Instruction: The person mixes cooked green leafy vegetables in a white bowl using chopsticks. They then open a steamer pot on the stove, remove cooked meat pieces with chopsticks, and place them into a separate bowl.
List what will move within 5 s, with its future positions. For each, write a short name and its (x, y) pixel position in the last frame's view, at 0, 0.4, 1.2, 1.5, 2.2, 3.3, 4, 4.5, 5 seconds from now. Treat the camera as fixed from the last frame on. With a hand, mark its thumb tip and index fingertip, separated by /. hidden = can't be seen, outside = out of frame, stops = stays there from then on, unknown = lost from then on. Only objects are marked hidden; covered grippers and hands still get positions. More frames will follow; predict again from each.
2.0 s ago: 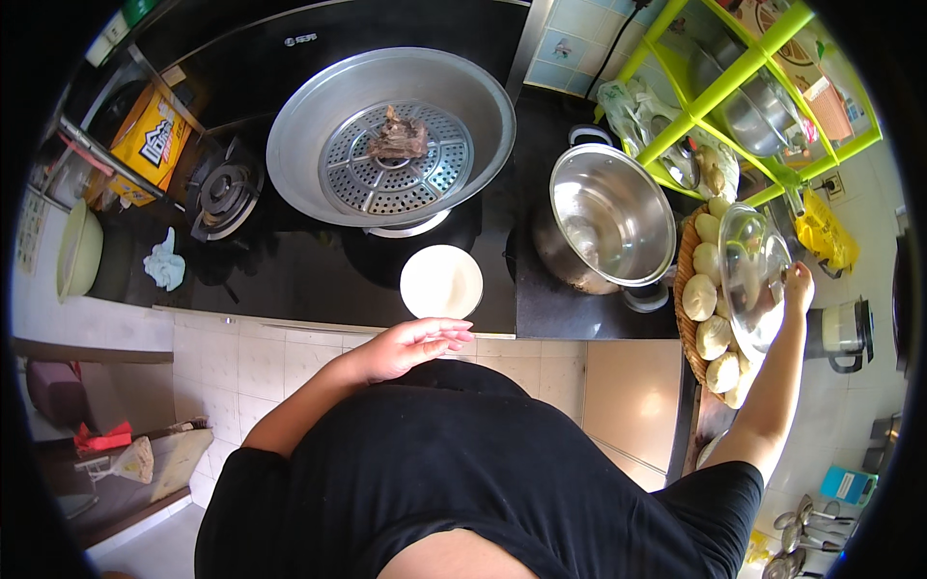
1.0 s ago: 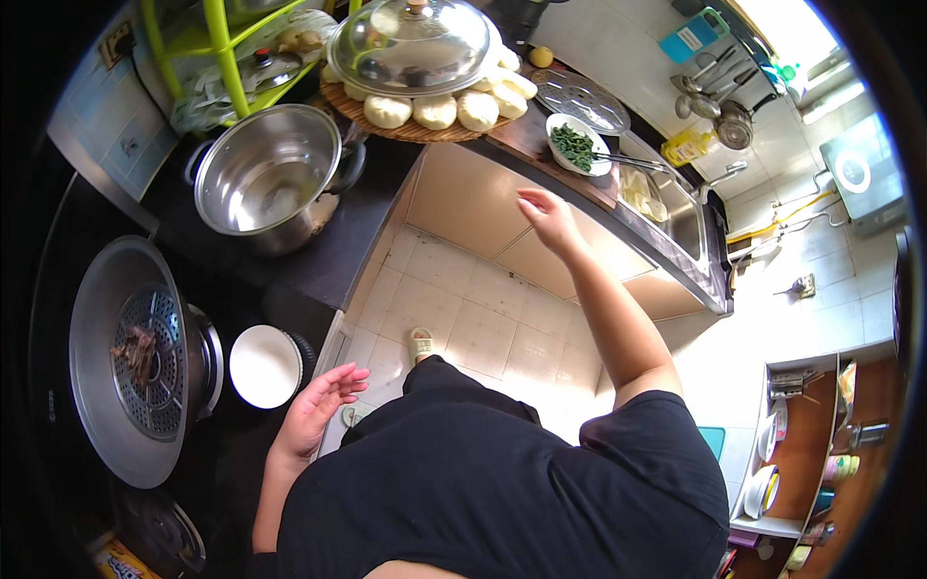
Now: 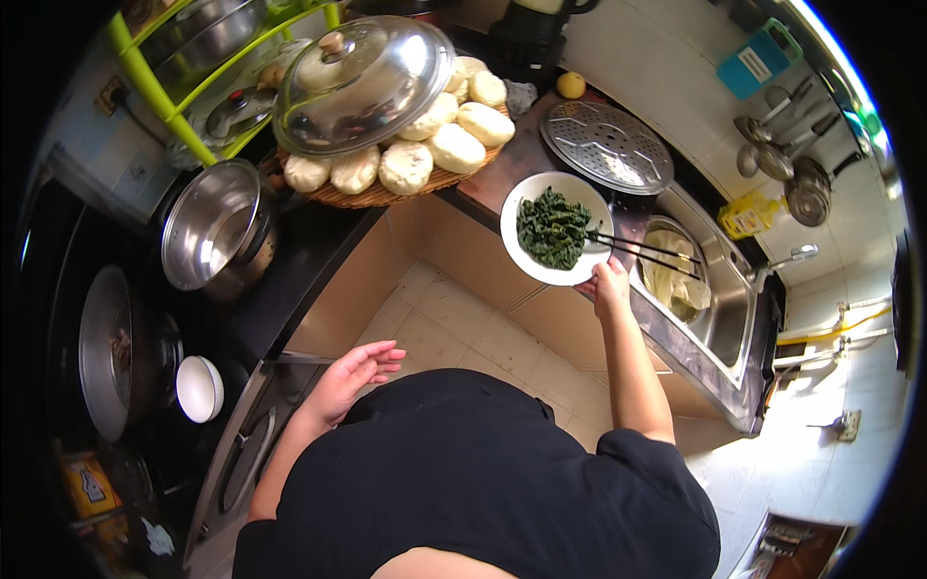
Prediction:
white bowl of cooked greens: (556, 227) (343, 348) (195, 500) (179, 497) (174, 477) stops
pair of black chopsticks: (646, 252) (420, 292) (141, 503) (139, 502) (94, 367) (94, 331) (80, 356) (82, 373) (85, 347)
left hand: (377, 361)/(393, 345) (334, 397)/(326, 363) (217, 526)/(209, 511) (195, 520)/(192, 505) (186, 503)/(188, 489) (189, 534)/(192, 524) stops
right hand: (595, 265)/(588, 254) (426, 333)/(408, 316) (154, 462)/(166, 464) (151, 468)/(152, 464) (88, 335)/(96, 330) (81, 295)/(99, 298) (78, 331)/(94, 327) (85, 354)/(97, 344) (83, 323)/(98, 324)

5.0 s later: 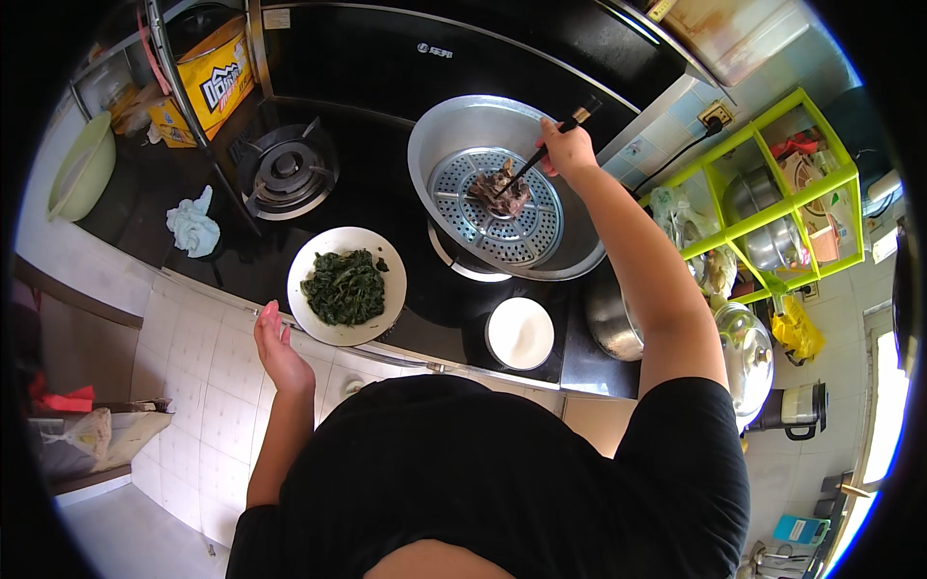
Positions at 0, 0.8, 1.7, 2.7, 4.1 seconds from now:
pair of black chopsticks: (547, 148) (547, 156) (574, 161) (669, 346) (573, 330)
piece of cooked meat: (500, 191) (501, 192) (515, 191) (588, 325) (524, 330)
left hand: (263, 321)/(269, 305) (264, 324)/(273, 307) (259, 315)/(270, 300) (341, 303)/(361, 298) (508, 343)/(514, 333)
right hand: (544, 121)/(542, 147) (545, 126)/(549, 149) (585, 138)/(574, 154) (714, 323)/(693, 338) (550, 317)/(553, 321)

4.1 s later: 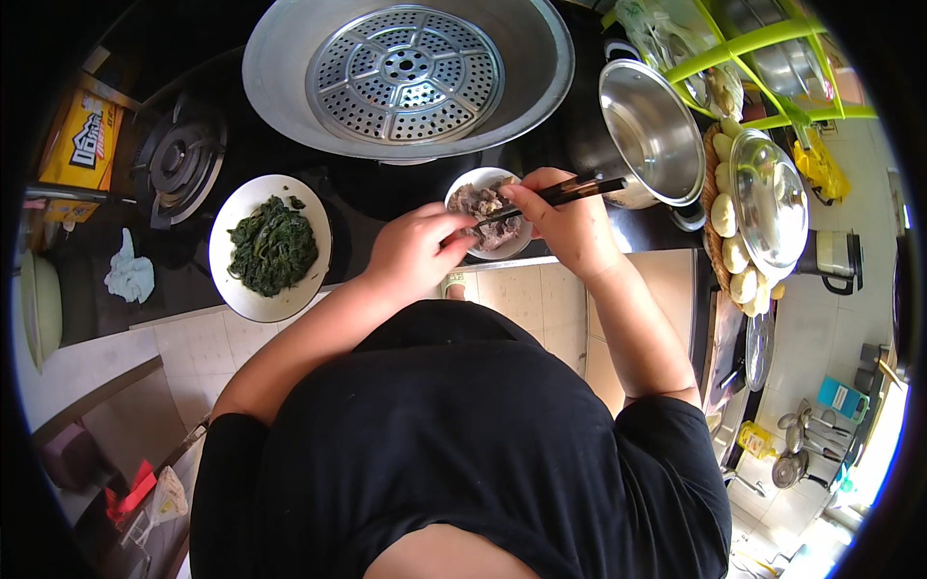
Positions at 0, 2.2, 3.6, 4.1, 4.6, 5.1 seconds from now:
pair of black chopsticks: (547, 201) (547, 36) (436, 28) (438, 27) (449, 42) (547, 60)
left hand: (467, 240)/(472, 225) (370, 271)/(372, 258) (335, 303)/(337, 293) (332, 300)/(335, 290) (330, 299)/(332, 290) (320, 307)/(324, 300)
right hand: (509, 193)/(518, 194) (577, 5)/(552, 16) outside/(438, 9) outside/(441, 9) (457, 9)/(452, 26) (674, 48)/(627, 55)

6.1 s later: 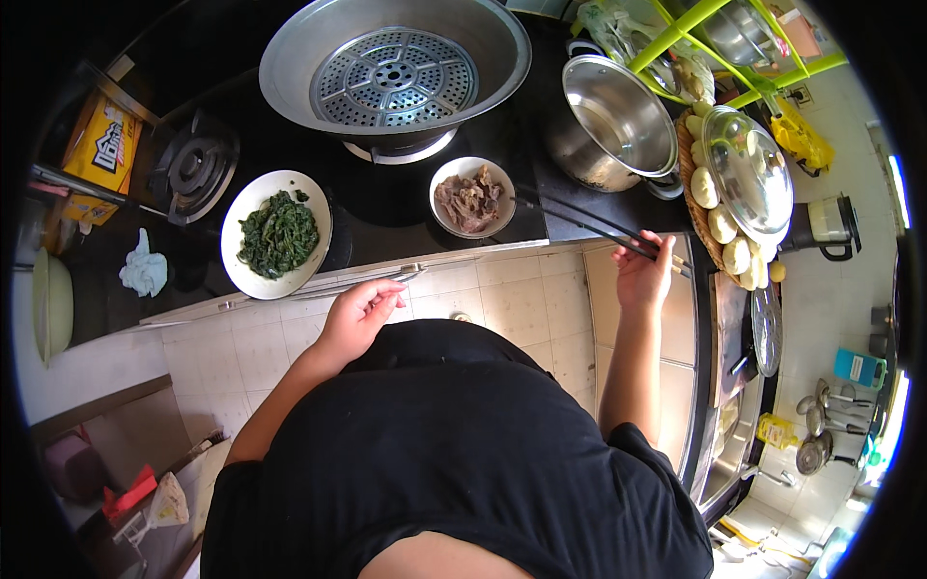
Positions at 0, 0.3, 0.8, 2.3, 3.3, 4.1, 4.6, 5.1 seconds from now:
pair of black chopsticks: (601, 227) (609, 253) (536, 236) (667, 542) (743, 476) (704, 461) (742, 456) (750, 460)
piece of cooked meat: (469, 200) (469, 200) (472, 200) (679, 483) (723, 430) (731, 417) (729, 411) (722, 439)
small white bowl: (472, 198) (472, 198) (471, 199) (682, 483) (725, 430) (733, 417) (731, 411) (724, 439)
left hand: (394, 299)/(401, 289) (412, 298)/(419, 287) (384, 343)/(391, 332) (671, 477)/(665, 463) (725, 428)/(717, 418) (732, 428)/(724, 412) (727, 420)/(720, 404) (713, 452)/(709, 431)
right hand: (674, 240)/(647, 237) (620, 193)/(619, 212) (508, 197)/(500, 198) (672, 569)/(672, 561) (739, 478)/(736, 479) (704, 452)/(701, 450) (743, 449)/(743, 443) (746, 461)/(746, 461)

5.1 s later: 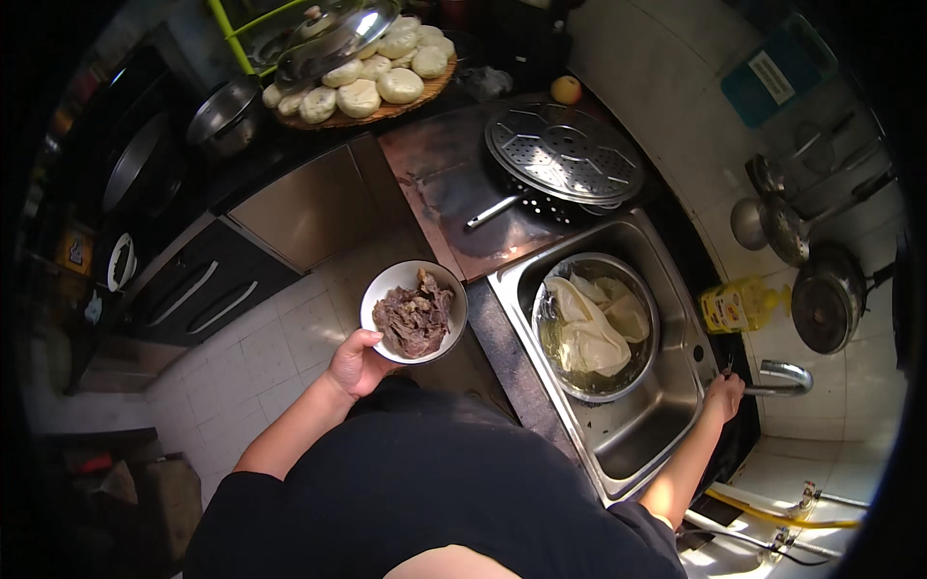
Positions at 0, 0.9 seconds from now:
pair of black chopsticks: (729, 371) (311, 274)
piece of cooked meat: (414, 314) (227, 384)
small white bowl: (414, 311) (226, 381)
left hand: (375, 336)/(399, 310) (219, 409)/(228, 379)
right hand: (719, 374)/(725, 375) (311, 281)/(318, 270)

